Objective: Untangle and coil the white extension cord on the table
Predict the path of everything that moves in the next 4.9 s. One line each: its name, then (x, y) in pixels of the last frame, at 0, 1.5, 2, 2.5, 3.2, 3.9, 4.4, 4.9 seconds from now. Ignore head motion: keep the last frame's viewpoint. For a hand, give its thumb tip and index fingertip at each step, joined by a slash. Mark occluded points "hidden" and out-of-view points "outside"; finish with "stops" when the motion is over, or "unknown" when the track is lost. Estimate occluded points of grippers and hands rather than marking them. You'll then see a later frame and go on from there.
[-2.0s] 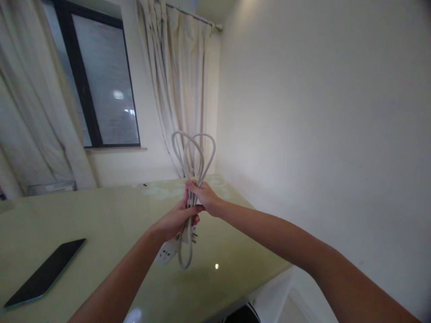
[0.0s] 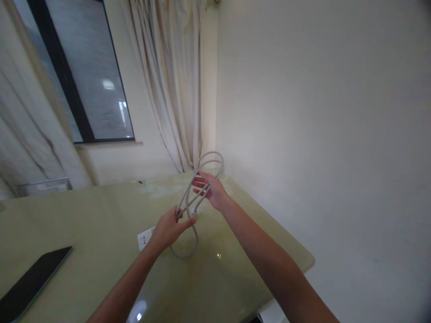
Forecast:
white extension cord with socket block and plug: (190, 203) (178, 179) (187, 193) (190, 206) (163, 192) (197, 187) (215, 195) (219, 196)
left hand: (195, 218)/(183, 218) (139, 186)/(136, 187) (168, 188)/(166, 194) (178, 185)/(176, 192) (157, 180)/(156, 198) (190, 192)/(195, 193) (207, 213)/(209, 203) (212, 209)/(206, 199)
right hand: (200, 172)/(197, 173) (228, 165)/(234, 171) (216, 163)/(216, 170) (214, 169)/(216, 172) (175, 185)/(178, 194) (210, 162)/(212, 172) unknown

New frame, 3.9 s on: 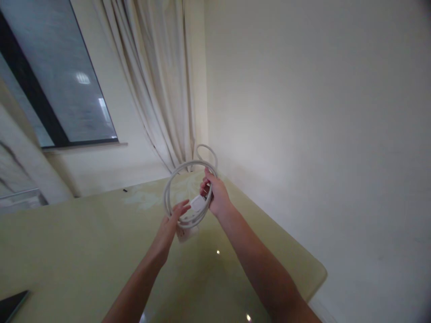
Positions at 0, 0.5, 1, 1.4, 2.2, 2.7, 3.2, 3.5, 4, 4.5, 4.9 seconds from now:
white extension cord with socket block and plug: (191, 197) (212, 201) (216, 201) (216, 201) (216, 201) (217, 200) (213, 202) (180, 187) (173, 189) (163, 191) (180, 202)
left hand: (182, 204)/(189, 203) (203, 222)/(205, 210) (209, 217)/(202, 206) (199, 244)/(193, 248) (199, 280)/(196, 292) (198, 271)/(193, 285) (195, 262)/(188, 277) (180, 250)/(171, 267) (143, 193)/(143, 196) (106, 196)/(104, 193) (145, 201)/(127, 185)

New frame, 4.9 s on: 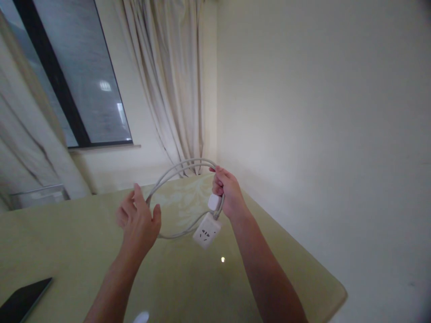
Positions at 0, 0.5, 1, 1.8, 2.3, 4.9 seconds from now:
white extension cord with socket block and plug: (190, 205) (177, 206) (201, 210) (183, 220) (190, 226) (202, 221)
left hand: (157, 201)/(141, 185) (199, 221)/(200, 207) (118, 193)/(121, 194) (168, 201)/(161, 192) (172, 208)/(173, 205) (142, 178)/(149, 175)
right hand: (215, 166)/(211, 170) (206, 172)/(205, 175) (299, 168)/(296, 167) (195, 185)/(190, 184) (198, 181)/(192, 176) (264, 137)/(260, 137)

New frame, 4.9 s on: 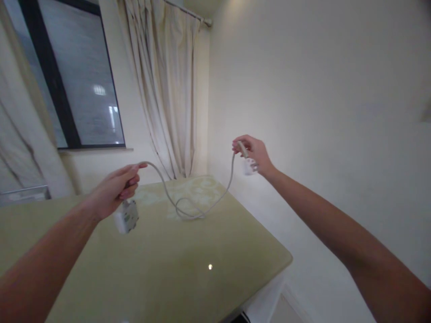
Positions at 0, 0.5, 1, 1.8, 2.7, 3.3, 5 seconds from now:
white extension cord with socket block and plug: (189, 206) (176, 212) (178, 210) (182, 212) (172, 210) (179, 209) (173, 251)
right hand: (235, 145)/(234, 145) (177, 177)/(170, 174) (179, 185)/(182, 186) (176, 179)/(180, 182) (168, 231)/(162, 237) (196, 184)/(198, 177) (178, 265)/(176, 260)

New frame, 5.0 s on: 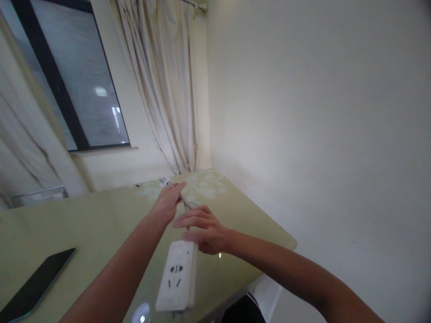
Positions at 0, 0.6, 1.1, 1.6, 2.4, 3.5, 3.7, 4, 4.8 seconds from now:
white extension cord with socket block and plug: (179, 238) (206, 214) (196, 218) (188, 207) (177, 202) (172, 211) (169, 211) (165, 208) (184, 192)
left hand: (185, 183)/(178, 187) (122, 202)/(104, 211) (170, 178)/(169, 180) (184, 191)/(188, 176) (167, 193)/(178, 181) (163, 192)/(170, 194) (166, 189)/(170, 191) (157, 180)/(160, 177) (125, 188)/(120, 186)

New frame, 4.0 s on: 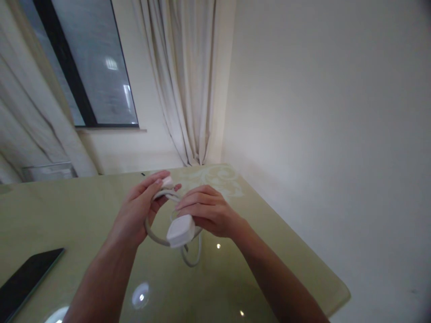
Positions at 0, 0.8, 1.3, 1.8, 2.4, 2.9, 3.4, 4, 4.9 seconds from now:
white extension cord with socket block and plug: (175, 224) (200, 201) (195, 204) (234, 268) (228, 267) (199, 235) (196, 228) (192, 225) (187, 235)
left hand: (166, 180)/(170, 175) (126, 183)/(120, 180) (110, 170)/(119, 170) (131, 186)/(139, 189) (132, 164)/(123, 169) (187, 186)/(183, 164) (182, 180)/(163, 186) (192, 187)/(188, 185) (165, 185)/(170, 193)
right hand: (186, 222)/(178, 220) (286, 156)/(276, 163) (299, 163)/(273, 168) unknown

